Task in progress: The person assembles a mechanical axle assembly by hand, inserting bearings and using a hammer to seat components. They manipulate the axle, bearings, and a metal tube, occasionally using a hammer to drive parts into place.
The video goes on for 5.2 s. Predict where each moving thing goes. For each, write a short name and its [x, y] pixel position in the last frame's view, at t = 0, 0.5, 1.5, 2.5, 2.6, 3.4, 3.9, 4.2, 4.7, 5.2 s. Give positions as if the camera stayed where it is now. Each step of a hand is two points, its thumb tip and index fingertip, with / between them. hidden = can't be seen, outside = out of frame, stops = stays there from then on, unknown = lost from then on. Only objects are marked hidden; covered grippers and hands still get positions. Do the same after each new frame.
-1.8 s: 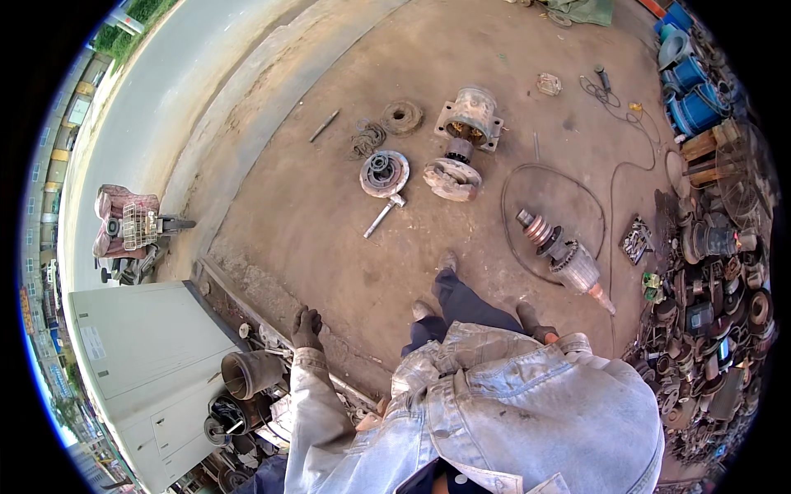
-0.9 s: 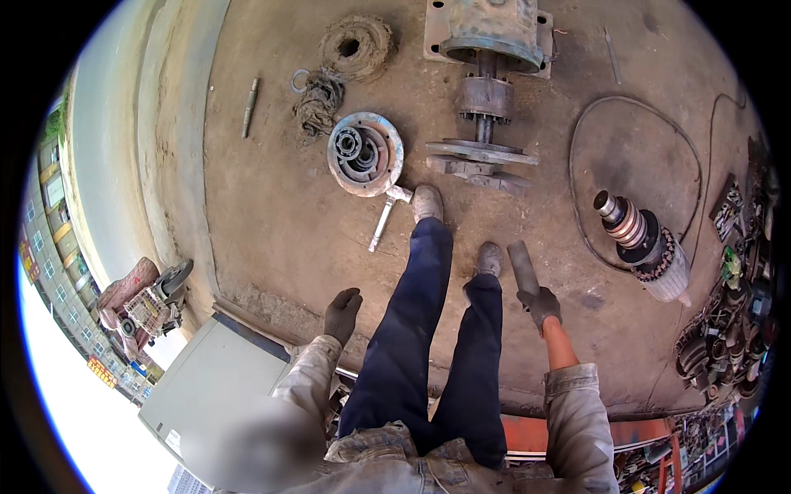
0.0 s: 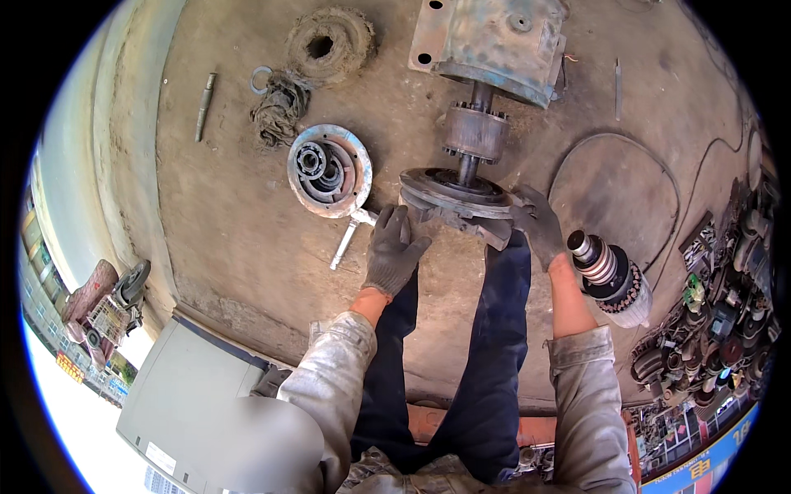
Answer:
short metal tube: [418, 262] [263, 158] stops
rotor axle with round flange: [470, 161] [463, 184] [470, 187] [477, 195] [479, 194] [490, 190] [490, 194] [488, 203] [480, 206] [477, 206]
left hand: [420, 239]/[400, 210] [450, 236]/[430, 208] [410, 251]/[427, 247] [431, 243]/[439, 234] [427, 243]/[435, 234] [452, 238]/[462, 225] [458, 241]/[466, 229] [464, 251]/[469, 238] [455, 244]/[461, 233] [439, 243]/[447, 230]
right hand: [516, 213]/[519, 199] [523, 128]/[505, 133] [474, 134]/[483, 129] [452, 142]/[468, 131] [452, 141]/[469, 131] [453, 145]/[477, 141] [455, 151]/[479, 145] [447, 164]/[473, 155] [443, 169]/[469, 159] [443, 169]/[466, 160]

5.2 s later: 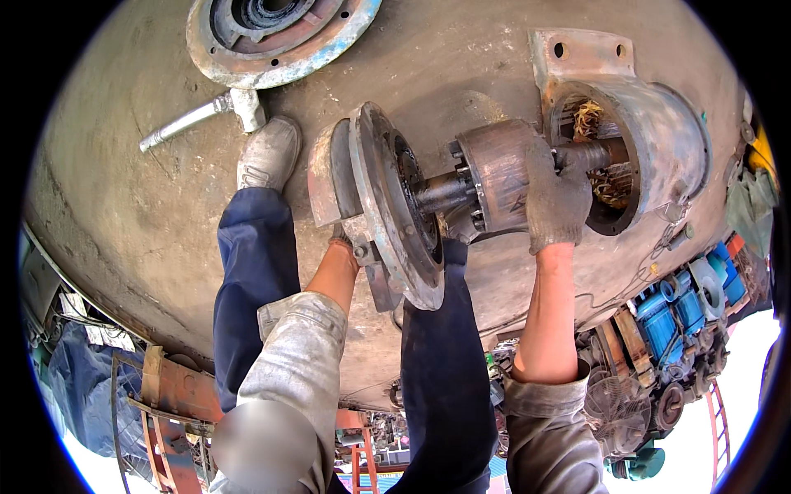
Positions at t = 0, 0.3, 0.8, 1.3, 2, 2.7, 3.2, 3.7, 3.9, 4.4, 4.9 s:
rotor axle with round flange: [447, 190] [450, 183] [459, 152] [484, 152] [506, 139] [565, 178] [589, 215] [570, 199] [556, 210] [493, 270] [445, 289]
left hand: [344, 185]/[366, 176] [312, 156]/[339, 143] [309, 62]/[329, 51] [368, 58]/[386, 64] [477, 26]/[461, 33] [547, 94]/[524, 90] [590, 204]/[635, 167] [591, 200]/[597, 157] [585, 210]/[583, 168] [538, 251]/[524, 225] [488, 271]/[477, 252]
right hand: [530, 141]/[542, 158] [540, 139]/[546, 156] [552, 130]/[548, 146] [560, 125]/[552, 137] [468, 231]/[446, 215] [505, 299]/[485, 251] [550, 258]/[521, 224] [532, 254]/[509, 221] [505, 265]/[486, 234] [416, 336]/[414, 302] [377, 337]/[379, 309]

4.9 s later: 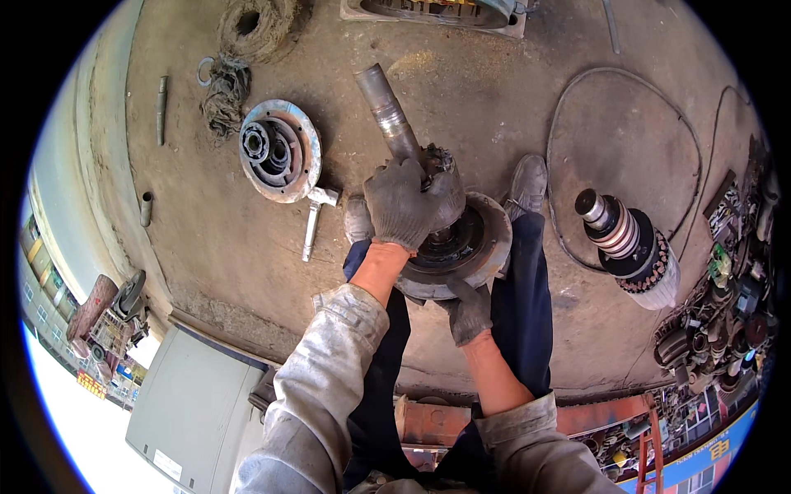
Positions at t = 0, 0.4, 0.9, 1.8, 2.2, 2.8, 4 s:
rotor axle with round flange: [438, 216] [443, 310] [445, 320] [443, 335] stops
left hand: [446, 182]/[422, 181] [467, 306]/[453, 289] [449, 345]/[451, 332] [425, 380]/[433, 370] [378, 406]/[376, 401] [332, 366]/[330, 354] [263, 152]/[258, 144]
right hand: [453, 280]/[460, 261] [464, 313]/[467, 298] [477, 298]/[466, 290] [491, 370]/[490, 362] [386, 387]/[377, 378] [362, 371]/[355, 363] [287, 327]/[294, 310]

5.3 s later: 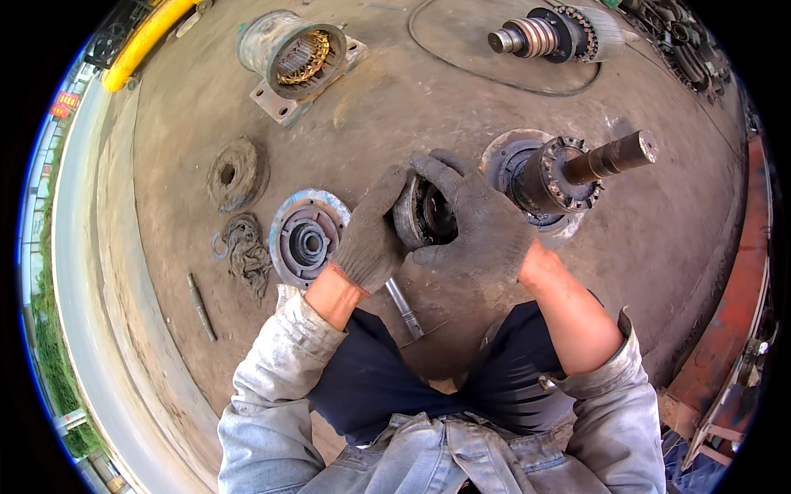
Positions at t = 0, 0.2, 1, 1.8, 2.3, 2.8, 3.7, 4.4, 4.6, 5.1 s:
greasy ball bearing: [426, 210] [425, 207] [423, 195] [428, 188] [429, 189] [465, 178] [484, 181] [470, 193] [466, 198] [475, 193]
left hand: [394, 171]/[430, 172] [393, 171]/[429, 169] [362, 155]/[423, 180] [370, 156]/[425, 154] [373, 154]/[430, 155] [368, 151]/[461, 176] [428, 187]/[422, 155] [457, 226]/[451, 166] [464, 238]/[464, 188] [463, 271]/[450, 254]
right hand: [426, 256]/[422, 158] [432, 241]/[422, 157] [454, 162]/[448, 203] [437, 239]/[446, 129] [435, 244]/[437, 134] [477, 185]/[447, 139] [554, 132]/[464, 135] [533, 149]/[463, 146] [527, 154]/[459, 147] [538, 149]/[465, 148]

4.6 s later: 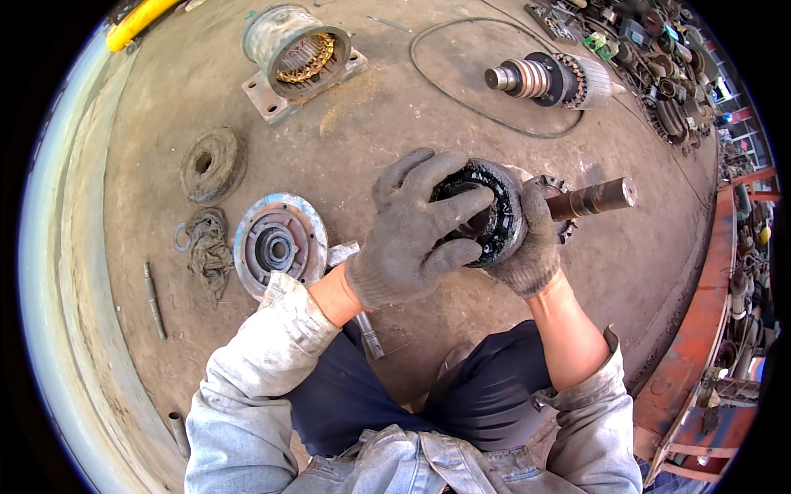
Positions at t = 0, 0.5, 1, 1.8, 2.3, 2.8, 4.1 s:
greasy ball bearing: [477, 212] [485, 210] [494, 211] [499, 201] [493, 200] [483, 205] [621, 179]
left hand: [472, 250]/[480, 201] [467, 282]/[457, 264] [443, 258]/[428, 251] [448, 237]/[462, 227] [452, 254]/[469, 219] [457, 273]/[477, 228] [471, 237]/[469, 223]
right hand: [543, 180]/[474, 164] [551, 178]/[480, 166] [565, 175]/[488, 162] [572, 175]/[494, 162] [564, 173]/[491, 164] [552, 173]/[478, 166] [605, 209]/[633, 133]

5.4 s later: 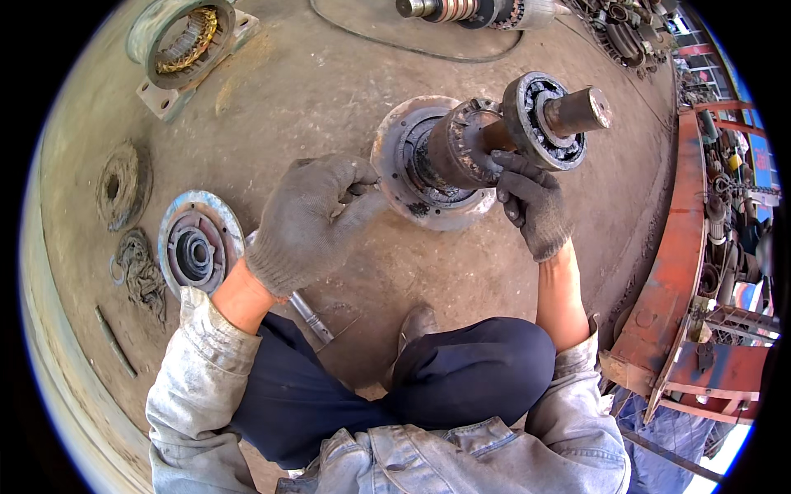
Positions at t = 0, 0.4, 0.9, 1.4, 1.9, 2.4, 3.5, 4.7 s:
greasy ball bearing: [544, 121] [545, 121] [570, 149] stops
dirty crumpled rag: [141, 272] [141, 272] [141, 272] [141, 272] [138, 279] [148, 280] [146, 303] [157, 304]
round blue-rimmed end cover: [200, 248] [200, 248] [200, 248] [200, 248] [200, 248] [200, 248] [203, 273] [139, 252]
left hand: [378, 202]/[373, 183] [387, 209]/[384, 189] [367, 268]/[367, 231] [140, 301]/[131, 292] [130, 290]/[128, 290] [141, 299]/[134, 296] [156, 316]/[146, 309] [165, 307]/[163, 301]
right hand: [504, 179]/[493, 162] [511, 177]/[497, 153] [562, 260]/[557, 246] [400, 300]/[395, 293] [402, 285]/[399, 281] [299, 312]/[298, 299] [207, 229]/[212, 234] [264, 295]/[276, 285]

